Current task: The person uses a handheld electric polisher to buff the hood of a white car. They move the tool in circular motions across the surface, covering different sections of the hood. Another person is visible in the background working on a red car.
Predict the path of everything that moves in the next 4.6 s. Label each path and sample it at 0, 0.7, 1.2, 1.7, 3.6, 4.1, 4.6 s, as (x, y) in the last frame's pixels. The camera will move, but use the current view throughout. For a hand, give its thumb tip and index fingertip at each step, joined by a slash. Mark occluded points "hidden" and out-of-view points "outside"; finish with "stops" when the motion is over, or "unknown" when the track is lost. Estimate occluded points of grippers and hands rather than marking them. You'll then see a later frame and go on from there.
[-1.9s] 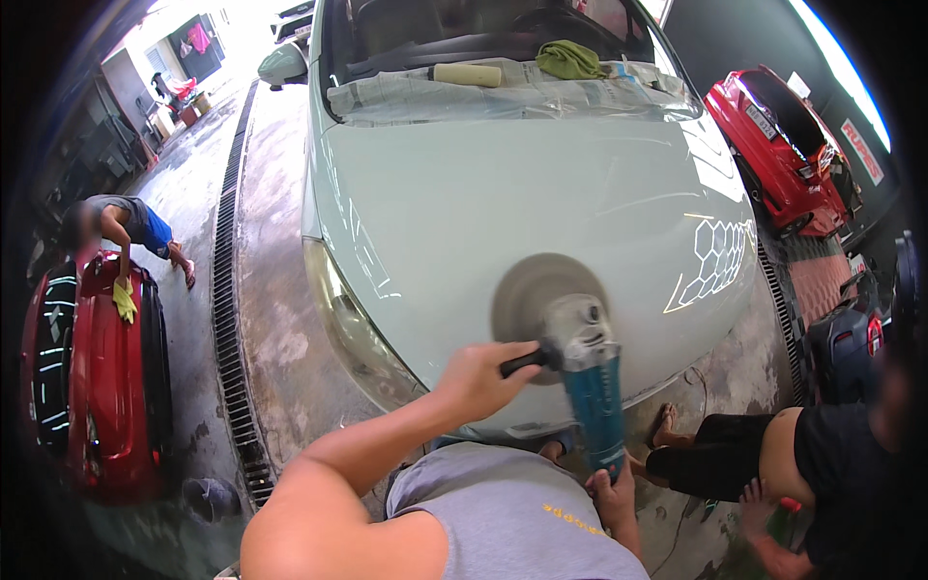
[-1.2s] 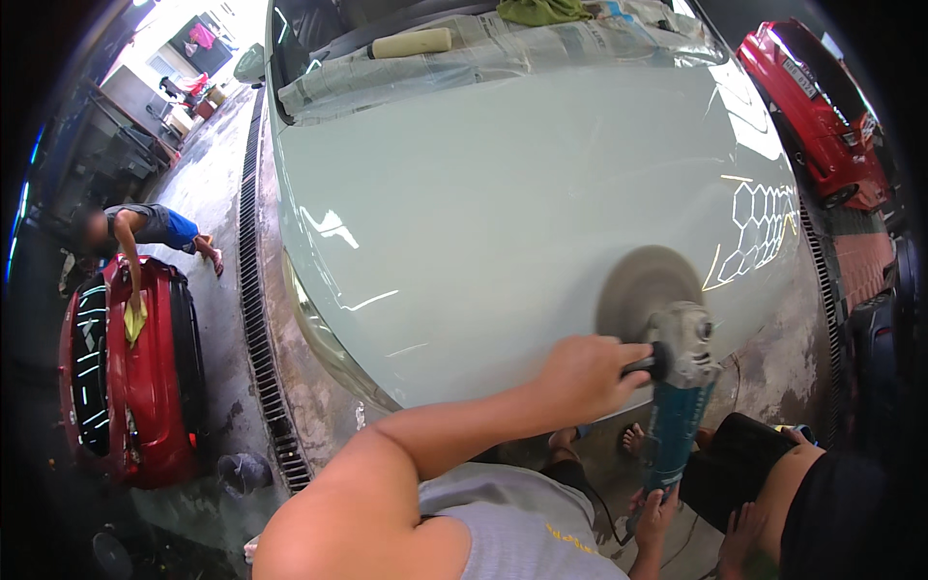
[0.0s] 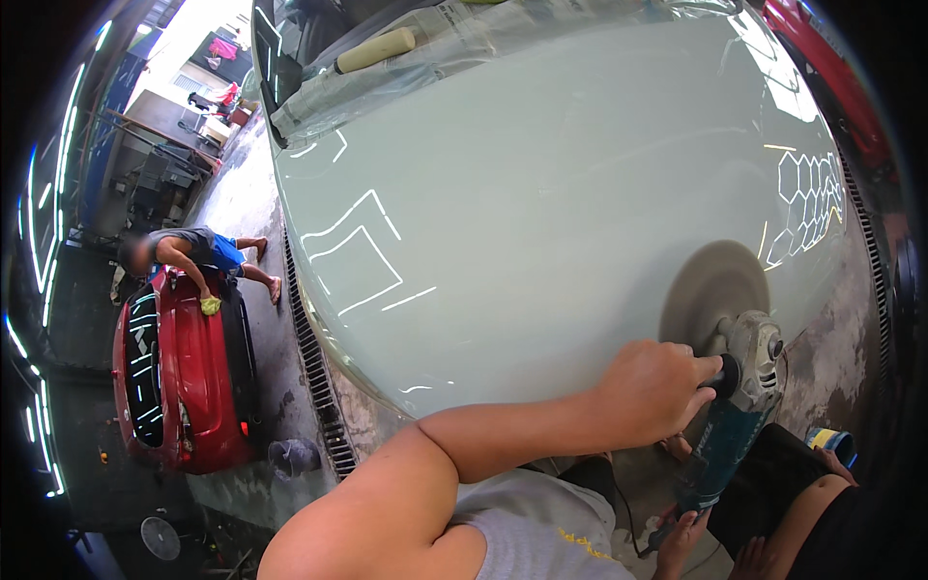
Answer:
teal electric polisher: (740, 406) (609, 429) (709, 419) (669, 422) (570, 395) (705, 411) (707, 420)
left hand: (707, 395)/(710, 363) (544, 443)/(542, 405) (668, 418)/(681, 377) (604, 437)/(614, 399) (491, 362)/(498, 324) (663, 386)/(669, 354) (673, 380)/(674, 351)
right hand: (698, 509)/(696, 489) (648, 522)/(651, 481) (677, 532)/(685, 505) (656, 534)/(677, 492) (561, 516)/(594, 489) (678, 504)/(691, 489) (678, 521)/(679, 508)

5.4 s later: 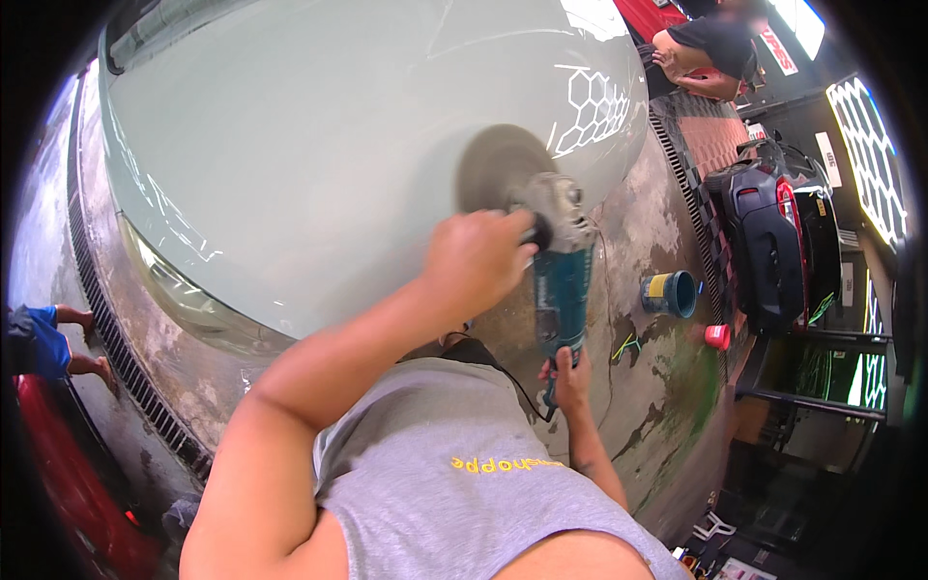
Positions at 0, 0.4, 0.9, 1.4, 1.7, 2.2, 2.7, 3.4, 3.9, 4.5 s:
teal electric polisher: (561, 261) (618, 232) (493, 294) (567, 278) (628, 242) (510, 330) (469, 341) (608, 266) (464, 360) (365, 371)
left hand: (530, 250)/(520, 231) (610, 205)/(602, 193) (427, 307)/(418, 276) (543, 287)/(548, 261) (620, 222)/(620, 221) (481, 351)/(487, 325) (430, 381)/(443, 356) (612, 248)/(612, 245) (426, 387)/(442, 363) (290, 401)/(294, 374)
right hand: (561, 344)/(557, 346) (616, 303)/(599, 319) (495, 387)/(509, 375) (563, 347)/(556, 349) (622, 297)/(601, 315) (496, 396)/(497, 394) (459, 389)/(461, 375) (596, 310)/(570, 322) (451, 413)/(445, 409) (378, 443)/(395, 413)

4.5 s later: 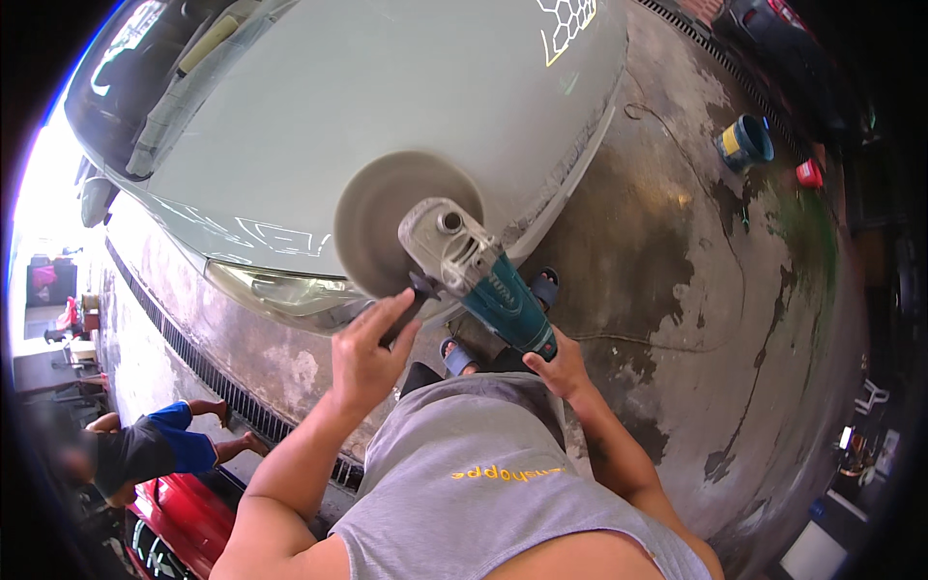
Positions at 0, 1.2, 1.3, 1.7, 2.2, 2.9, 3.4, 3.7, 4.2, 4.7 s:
teal electric polisher: (481, 278) (396, 153) (352, 148) (484, 145) (520, 131) (415, 202) (545, 225) (485, 129) (302, 115) (475, 120)
left hand: (414, 325)/(407, 291) (384, 179)/(410, 171) (342, 176)/(375, 168) (488, 182)/(502, 177) (535, 173)/(546, 171) (391, 245)/(427, 216) (559, 266)/(561, 256) (498, 147)/(526, 157) (290, 126)/(330, 112) (479, 136)/(511, 142)
right hand: (523, 356)/(533, 327) (417, 301)/(440, 258) (382, 292)/(413, 243) (477, 283)/(495, 288) (512, 262)/(516, 282) (426, 339)/(464, 312) (533, 345)/(518, 364) (492, 248)/(505, 278) (331, 217)/(381, 208) (500, 235)/(499, 272)

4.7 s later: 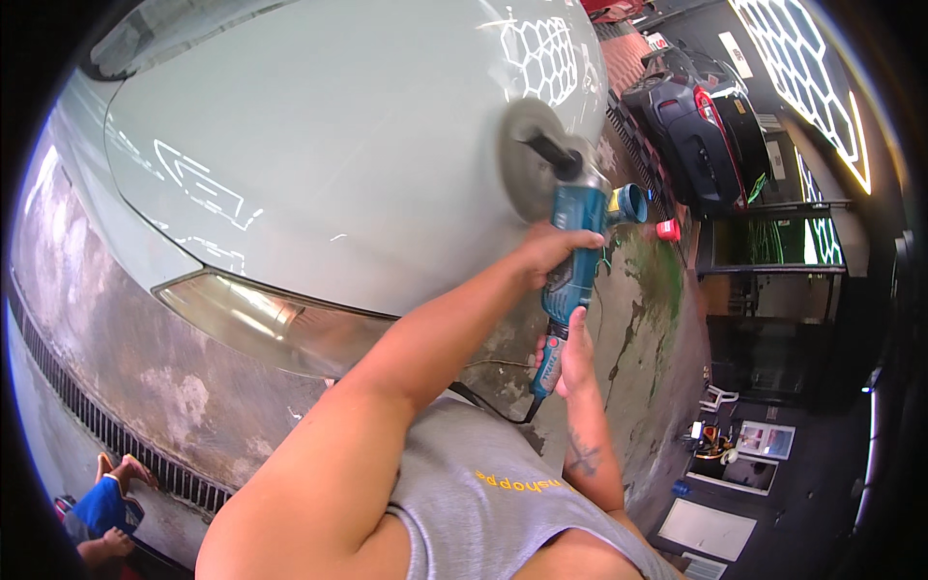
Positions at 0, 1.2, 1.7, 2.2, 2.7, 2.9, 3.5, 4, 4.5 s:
teal electric polisher: (579, 215) (572, 223) (553, 141) (557, 276) (577, 170) (588, 163) (610, 143) (614, 88) (588, 48)
left hand: (603, 241)/(592, 238) (601, 254)/(589, 242) (584, 169)/(575, 166) (581, 313)/(566, 286) (599, 194)/(588, 182) (610, 189)/(596, 179) (632, 160)/(614, 159) (628, 100)/(617, 103) (595, 57)/(586, 60)
right hand: (586, 306)/(552, 325) (595, 330)/(580, 336) (586, 256)/(570, 265) (562, 377)/(542, 381) (605, 252)/(588, 245) (618, 232)/(597, 230) (629, 203)/(614, 220) (631, 144)/(621, 166) (618, 104)/(599, 111)

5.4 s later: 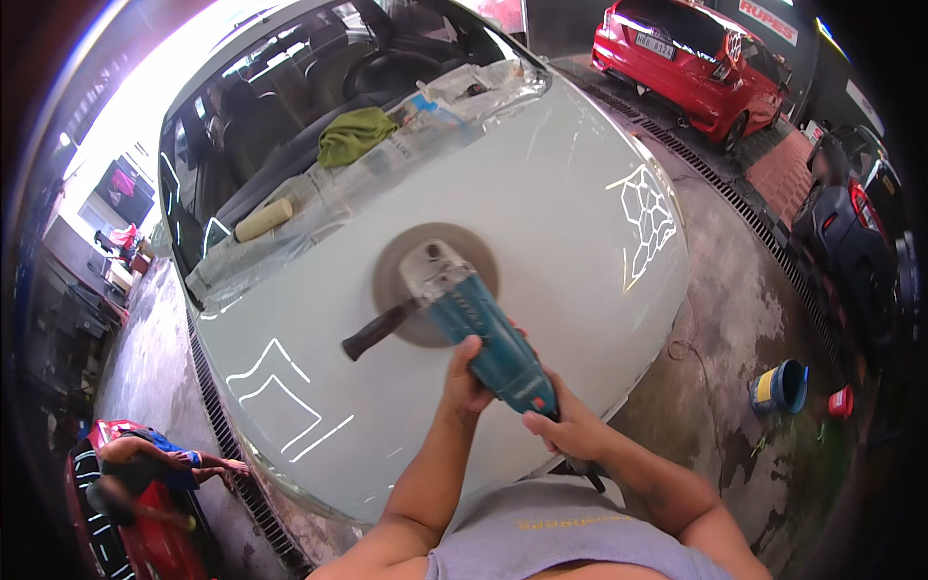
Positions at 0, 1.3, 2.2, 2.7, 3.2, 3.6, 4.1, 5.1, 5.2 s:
teal electric polisher: (467, 312) (379, 283) (532, 160) (417, 212) (325, 271) (459, 195) (503, 189) (431, 287) (452, 279)
left hand: (472, 341)/(511, 320) (369, 301)/(406, 275) (533, 156)/(562, 166) (419, 209)/(453, 206) (314, 275)/(352, 253) (455, 193)/(491, 191) (512, 190)/(538, 198) (453, 298)/(481, 287) (466, 295)/(491, 285)
right hand: (524, 418)/(537, 368) (437, 383)/(453, 328) (589, 235)/(587, 227) (501, 286)/(499, 266) (398, 334)/(399, 292) (536, 269)/(534, 249) (580, 250)/(566, 274) (516, 374)/(516, 358) (526, 379)/(526, 359)

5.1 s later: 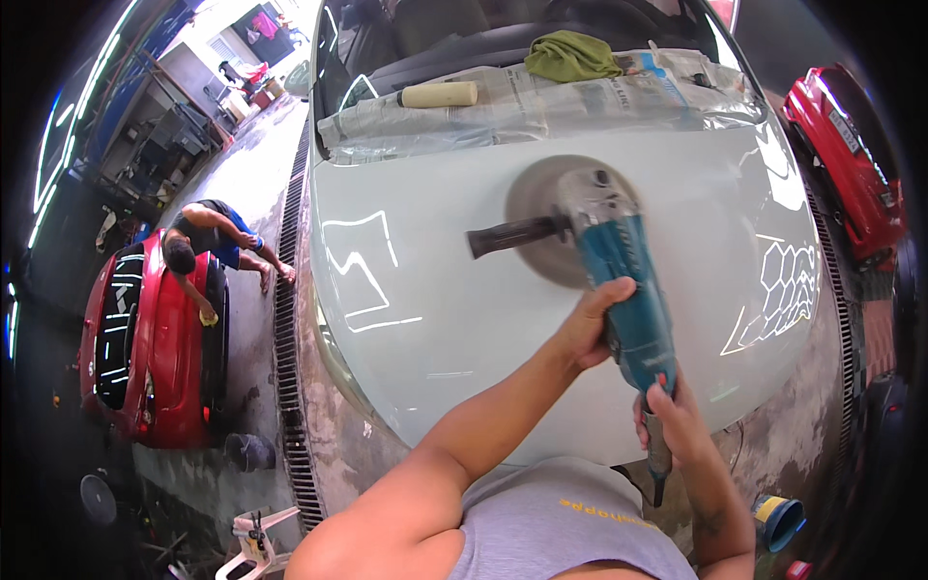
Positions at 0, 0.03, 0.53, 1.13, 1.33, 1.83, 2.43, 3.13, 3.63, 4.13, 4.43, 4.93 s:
teal electric polisher: (613, 254) (636, 258) (673, 270) (597, 261) (538, 262) (521, 236) (754, 193) (527, 202) (455, 229) (503, 234) (583, 239) (679, 261)
left hand: (636, 280)/(657, 281) (648, 285)/(666, 285) (692, 299)/(697, 294) (609, 288)/(637, 284) (536, 284)/(577, 261) (495, 254)/(549, 231) (751, 185)/(763, 208) (544, 211)/(581, 213) (464, 233)/(505, 227) (515, 242)/(552, 243) (602, 252)/(630, 258) (697, 284)/(708, 292)
right hand: (649, 388)/(649, 367) (652, 395)/(656, 372) (665, 429)/(670, 400) (619, 419)/(627, 362) (581, 411)/(601, 335) (582, 402)/(595, 309) (767, 325)/(769, 273) (631, 358)/(630, 278) (559, 365)/(560, 283) (598, 383)/(601, 310) (648, 401)/(658, 337) (674, 415)/(685, 398)

